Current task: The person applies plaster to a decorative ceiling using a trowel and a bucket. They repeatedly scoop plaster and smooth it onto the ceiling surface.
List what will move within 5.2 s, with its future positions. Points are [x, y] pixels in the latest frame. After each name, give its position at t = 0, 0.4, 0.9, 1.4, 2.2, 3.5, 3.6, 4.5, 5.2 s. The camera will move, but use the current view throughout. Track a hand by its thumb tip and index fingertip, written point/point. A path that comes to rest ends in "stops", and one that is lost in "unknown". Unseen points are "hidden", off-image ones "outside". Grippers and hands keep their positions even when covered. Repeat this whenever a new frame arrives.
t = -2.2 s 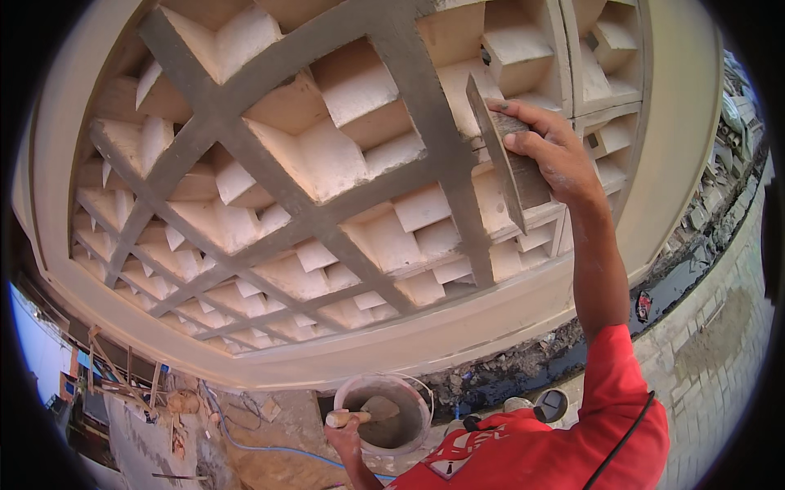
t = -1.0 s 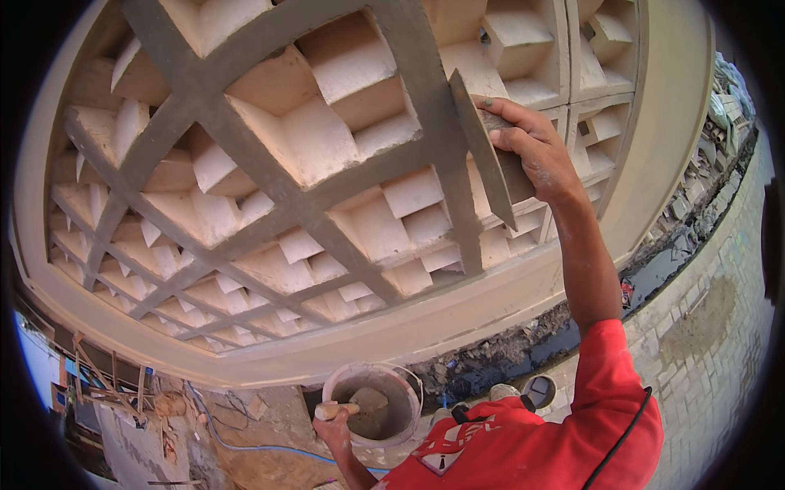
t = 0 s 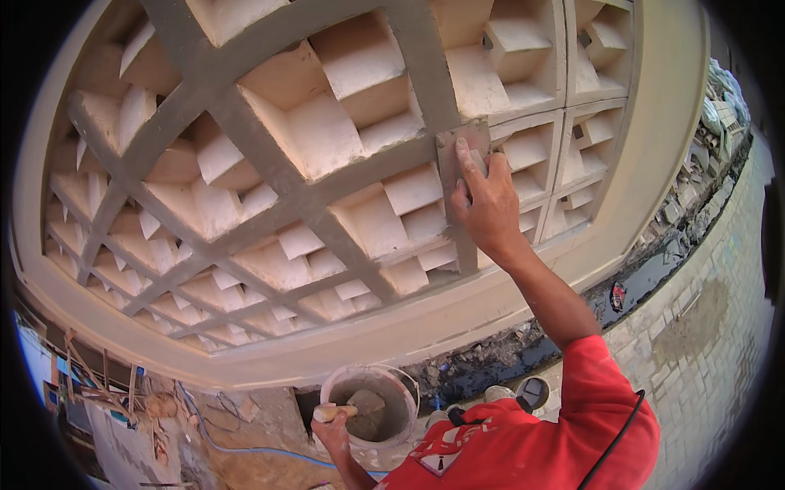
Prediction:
rectangular steel plastering trowel: [466, 169] [461, 157] [470, 153] [485, 228] [468, 181] [452, 86] [461, 148] outside [272, 99]
pale pink plaster bucket with wire handle: [368, 407] [365, 405] [364, 397] [357, 397] [355, 397] [357, 389] [360, 388] [355, 385] [342, 393]
small wooden-handled trowel: [348, 408] [346, 405] [347, 395] [340, 397] [338, 396] [341, 389] [344, 388] [340, 386] [328, 394]
left hand: [343, 413]/[332, 408] [341, 407]/[331, 402] [343, 399]/[333, 393] [336, 400]/[326, 393] [332, 398]/[323, 392] [337, 388]/[330, 381] [342, 388]/[333, 384] [339, 384]/[333, 388] [324, 393]/[317, 390]
right hand: [467, 191]/[461, 150] [466, 177]/[457, 131] [477, 172]/[467, 130] [484, 241]/[478, 208] [472, 191]/[460, 155] [458, 98]/[435, 50] [474, 153]/[452, 108] outside [266, 102]/[267, 52]

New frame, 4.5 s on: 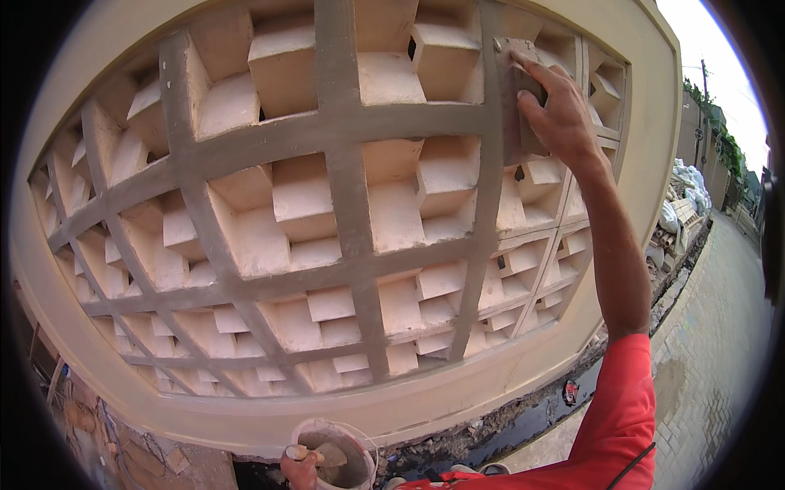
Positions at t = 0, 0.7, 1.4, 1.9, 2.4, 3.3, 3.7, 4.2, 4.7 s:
rectangular steel plastering trowel: [522, 103] [377, 169] [390, 337] [397, 313] [538, 430] hidden hidden outside [490, 482]
pale pink plaster bucket with wire handle: [331, 456] [317, 462] [322, 472] outside outside outside outside outside outside
small wooden-handled trowel: [315, 456] [301, 461] [306, 472] [312, 485] outside outside outside outside outside
left hand: [317, 452]/[304, 456] [298, 460]/[289, 456] [307, 474]/[296, 468] [316, 486]/[302, 483] outside outside outside outside outside
right hand: [529, 95]/[521, 55] [374, 170]/[385, 126] [393, 346]/[379, 318] [400, 323]/[389, 291] [528, 429]/[518, 426] [504, 481]/[497, 484] [512, 483]/[508, 489] outside [496, 484]/[497, 484]

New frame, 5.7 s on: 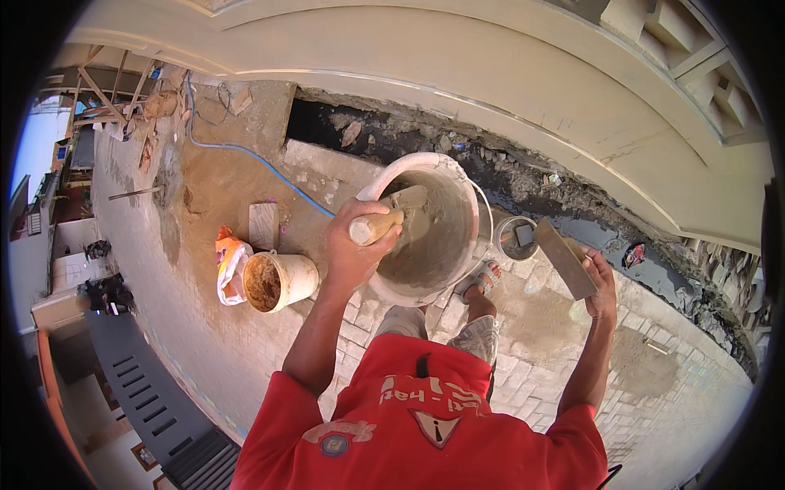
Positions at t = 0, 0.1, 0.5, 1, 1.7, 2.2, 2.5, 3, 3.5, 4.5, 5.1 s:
rectangular steel plastering trowel: [565, 258] [534, 261] [442, 212] [423, 215] [403, 219] [477, 193] [624, 108] [600, 13] outside outside outside
pale pink plaster bucket with wire handle: [420, 229] [424, 230] [401, 240] [362, 243] [343, 215] [361, 107] [369, 88] [337, 91] [317, 84] [317, 79] [324, 81]
small wooden-handled trowel: [391, 218] [390, 207] [383, 190] [353, 195] [332, 187] [318, 85] [330, 67] [304, 74] [292, 68] [290, 65] [300, 66]
left hand: [396, 231]/[383, 212] [402, 220]/[388, 199] [395, 209]/[384, 181] [368, 219]/[357, 192] [348, 202]/[336, 176] [313, 97]/[300, 77] [324, 75]/[311, 58] [298, 77]/[287, 66] [284, 71]/[277, 60] [285, 67]/[278, 55] [293, 66]/[288, 55]
right hand: [584, 263]/[578, 249] [559, 263]/[550, 245] [451, 205]/[450, 188] [425, 206]/[421, 190] [393, 206]/[387, 202] [528, 211]/[489, 167] [656, 143]/[626, 95] [617, 22]/[617, 8] outside outside outside

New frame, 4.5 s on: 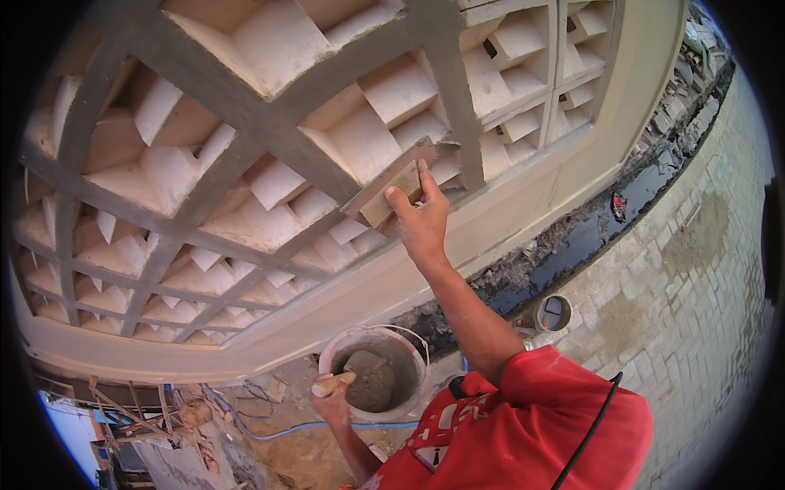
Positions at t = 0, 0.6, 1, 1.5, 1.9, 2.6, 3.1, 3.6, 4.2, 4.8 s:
rectangular steel plastering trowel: [392, 186] [425, 177] [422, 199] [427, 190] [414, 208] [429, 170] [427, 178] [419, 189] [489, 237] [504, 246]
pale pink plaster bucket with wire handle: [372, 374] [377, 372] [375, 369] [376, 368] [380, 365] [383, 360] [386, 359] [385, 355] [393, 343] [400, 335]
small wooden-handled trowel: [346, 377] [353, 374] [351, 372] [351, 370] [354, 366] [357, 362] [360, 361] [361, 355] [369, 346] [375, 338]
left hand: [343, 381]/[331, 376] [350, 377]/[338, 372] [348, 376]/[336, 371] [348, 374]/[336, 369] [351, 370]/[339, 364] [353, 367]/[341, 360] [357, 364]/[346, 358] [357, 360]/[345, 353] [367, 351]/[354, 345] [376, 342]/[361, 335]
right hand: [390, 190]/[419, 165] [428, 179]/[448, 154] [427, 207]/[443, 176] [434, 197]/[449, 167] [421, 212]/[435, 179] [431, 175]/[446, 146] [435, 180]/[454, 153] [426, 194]/[442, 163] [498, 235]/[484, 222] [523, 241]/[504, 232]

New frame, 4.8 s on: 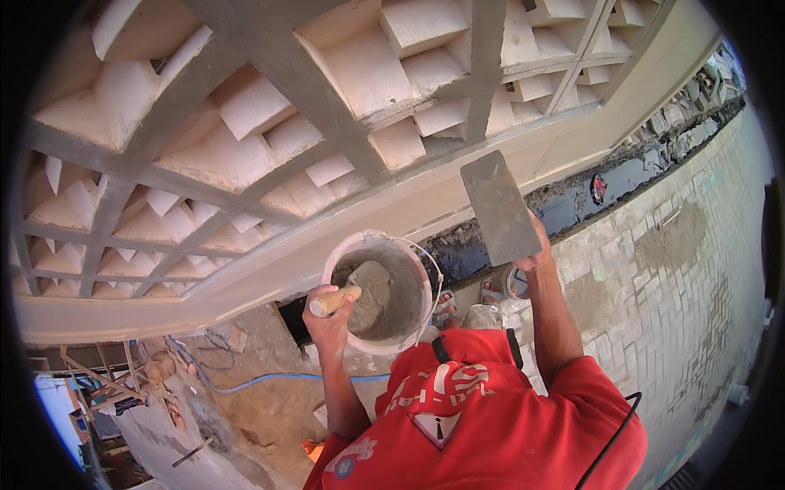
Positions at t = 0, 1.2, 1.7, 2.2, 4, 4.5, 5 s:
rectangular steel plastering trowel: [500, 208] [519, 296] [514, 290] [519, 231] [452, 60] [520, 78] [425, 135]
pale pink plaster bucket with wire handle: [377, 292] [445, 307] [449, 316] [417, 310] [349, 298] [351, 300] [338, 305]
small wooden-handled trowel: [350, 293] [428, 313] [433, 325] [396, 319] [332, 302] [332, 305] [316, 311]
left hand: [350, 298]/[334, 289] [422, 326]/[413, 315] [435, 337]/[426, 329] [397, 328]/[382, 323] [334, 307]/[320, 304] [332, 309]/[318, 305] [314, 316]/[300, 311]
right hand: [522, 207]/[502, 193] [528, 300]/[524, 301] [521, 294]/[519, 294] [539, 240]/[525, 233] [472, 71]/[443, 72] [524, 88]/[493, 66] [432, 140]/[451, 114]

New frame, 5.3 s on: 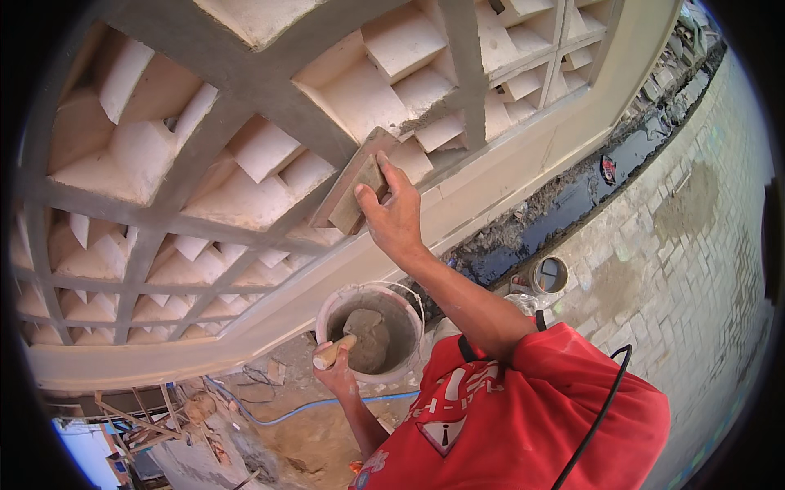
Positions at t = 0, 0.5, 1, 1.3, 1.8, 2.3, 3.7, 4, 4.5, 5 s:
rectangular steel plastering trowel: [356, 183] [374, 159] [378, 158] [427, 230] [417, 299] [405, 306] [420, 267] [426, 286] [447, 284] [433, 197]
pale pink plaster bucket with wire handle: [369, 332] [370, 332] [372, 325] [373, 323] [380, 315] [374, 304] [382, 295] [383, 293] [361, 291] [371, 315]
small wooden-handled trowel: [347, 341] [349, 340] [350, 333] [352, 333] [354, 323] [347, 303] [356, 288] [357, 287] [329, 293] [339, 319]
left hand: [343, 347]/[330, 344] [345, 346]/[331, 343] [346, 341]/[331, 337] [350, 341]/[335, 337] [366, 330]/[347, 320] [360, 312]/[340, 302] [374, 293]/[353, 283] [374, 292]/[352, 283] [339, 299]/[319, 293] [338, 325]/[323, 319]
right hand: [365, 190]/[382, 159] [387, 164]/[408, 135] [395, 160]/[416, 132] [426, 226]/[415, 194] [407, 291]/[407, 285] [383, 290]/[385, 286] [403, 256]/[404, 252] [402, 272]/[405, 277] [444, 263]/[432, 266] [450, 191]/[436, 163]

